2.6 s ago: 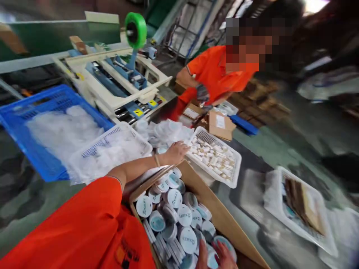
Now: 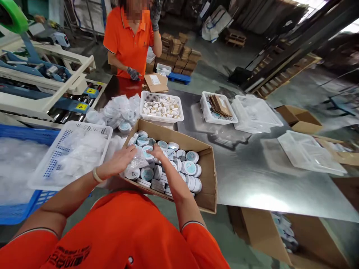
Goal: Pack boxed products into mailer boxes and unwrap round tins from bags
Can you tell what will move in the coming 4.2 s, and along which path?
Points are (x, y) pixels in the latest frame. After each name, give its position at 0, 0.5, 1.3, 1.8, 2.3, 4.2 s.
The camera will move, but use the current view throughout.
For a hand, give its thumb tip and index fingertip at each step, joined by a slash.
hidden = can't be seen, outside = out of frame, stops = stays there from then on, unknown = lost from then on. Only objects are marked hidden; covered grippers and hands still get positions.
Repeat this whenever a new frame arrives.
clear plastic bag: (136, 158) (141, 152) (141, 142) (133, 121) (128, 106) hidden
stack of round white tins: (159, 155) (165, 137) (142, 143) (134, 121) (129, 106) hidden
left hand: (130, 158)/(135, 160) (132, 152)/(137, 151) (137, 149)/(144, 138) unknown
right hand: (149, 141)/(152, 141) (161, 143)/(167, 136) (149, 144)/(151, 135) (160, 146)/(165, 142) (163, 157)/(167, 155) (144, 145)/(153, 152)

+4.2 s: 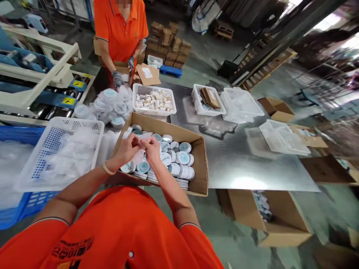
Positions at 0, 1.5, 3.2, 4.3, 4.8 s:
clear plastic bag: (140, 149) (136, 140) (125, 108) hidden hidden
stack of round white tins: hidden (143, 141) (125, 108) hidden hidden
clear plastic bag: hidden hidden hidden (135, 133) (142, 146)
left hand: (144, 146)/(138, 144) (133, 145)/(138, 138) (132, 104)/(131, 101) (129, 124)/(129, 127) (132, 134)/(127, 133)
right hand: (140, 138)/(149, 144) (139, 145)/(144, 137) (154, 145)/(158, 141) (133, 141)/(136, 142) (154, 145)/(157, 150)

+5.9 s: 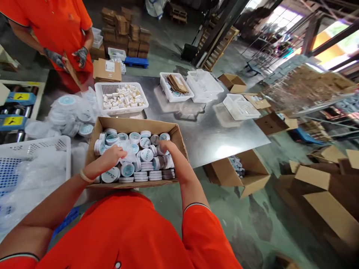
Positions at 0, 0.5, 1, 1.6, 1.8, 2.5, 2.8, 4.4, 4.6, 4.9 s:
clear plastic bag: (128, 152) (119, 145) (121, 152) (122, 152) (122, 152) (122, 148) (118, 147) (82, 117) hidden hidden
stack of round white tins: hidden (150, 139) (127, 161) (127, 163) (126, 163) (132, 142) (121, 147) (82, 117) hidden hidden
clear plastic bag: hidden hidden hidden hidden hidden hidden hidden hidden (46, 167) (65, 164)
left hand: (118, 155)/(120, 160) (111, 149)/(118, 150) (112, 153)/(120, 153) (113, 155)/(118, 157) (114, 156)/(118, 159) (111, 154)/(117, 146) (115, 155)/(118, 143) (74, 126)/(76, 121) (42, 149)/(34, 154) unknown

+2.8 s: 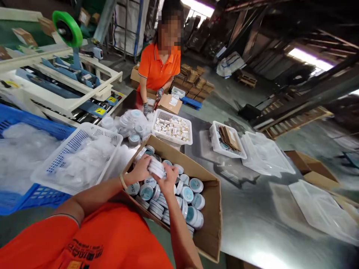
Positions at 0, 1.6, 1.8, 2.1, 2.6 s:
clear plastic bag: (153, 166) (140, 127) hidden hidden hidden
stack of round white tins: (157, 168) (140, 127) hidden hidden hidden
clear plastic bag: hidden hidden (100, 149) (112, 155) (151, 172)
left hand: (147, 171)/(154, 162) (131, 131)/(134, 128) (105, 136)/(100, 137) unknown
right hand: (152, 172)/(158, 164) (164, 179)/(170, 177) (155, 178)/(159, 174) (152, 177)/(153, 174) (158, 160)/(159, 164)

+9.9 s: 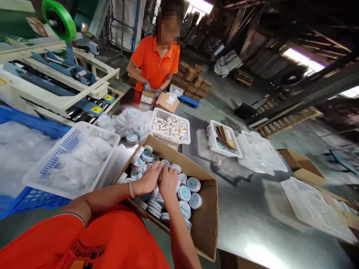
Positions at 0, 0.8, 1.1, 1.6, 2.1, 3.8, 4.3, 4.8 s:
clear plastic bag: (159, 172) (136, 134) (136, 138) (131, 140) hidden hidden hidden hidden
stack of round white tins: (161, 172) (136, 134) (136, 138) (131, 140) hidden hidden hidden hidden
clear plastic bag: hidden hidden hidden (109, 148) (106, 147) (149, 176) (154, 175) (155, 167)
stack of round white tins: hidden hidden hidden hidden hidden (180, 195) (177, 186) (162, 170)
left hand: (158, 180)/(167, 169) (144, 127)/(142, 129) (144, 131)/(142, 129) (112, 144)/(114, 141) (110, 136)/(111, 136) (143, 173)/(142, 179) (146, 169)/(147, 174) (149, 172)/(154, 168)
right hand: (161, 171)/(161, 166) (164, 176)/(169, 172) (161, 177)/(165, 175) (157, 178)/(160, 175) (143, 179)/(147, 173) unknown

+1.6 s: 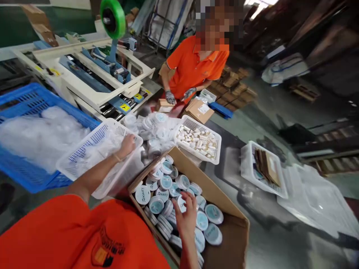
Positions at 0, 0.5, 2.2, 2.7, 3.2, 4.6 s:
clear plastic bag: (130, 149) (129, 150) (166, 192) (172, 193) (175, 185) (158, 123)
stack of round white tins: hidden hidden (199, 225) (196, 213) (184, 192) (160, 121)
left hand: (133, 146)/(136, 143) (135, 140)/(136, 140) (161, 187)/(158, 193) (165, 184)/(165, 190) (167, 188)/(173, 186) (148, 122)/(149, 124)
right hand: (175, 199)/(178, 194) (161, 196)/(165, 190) unknown

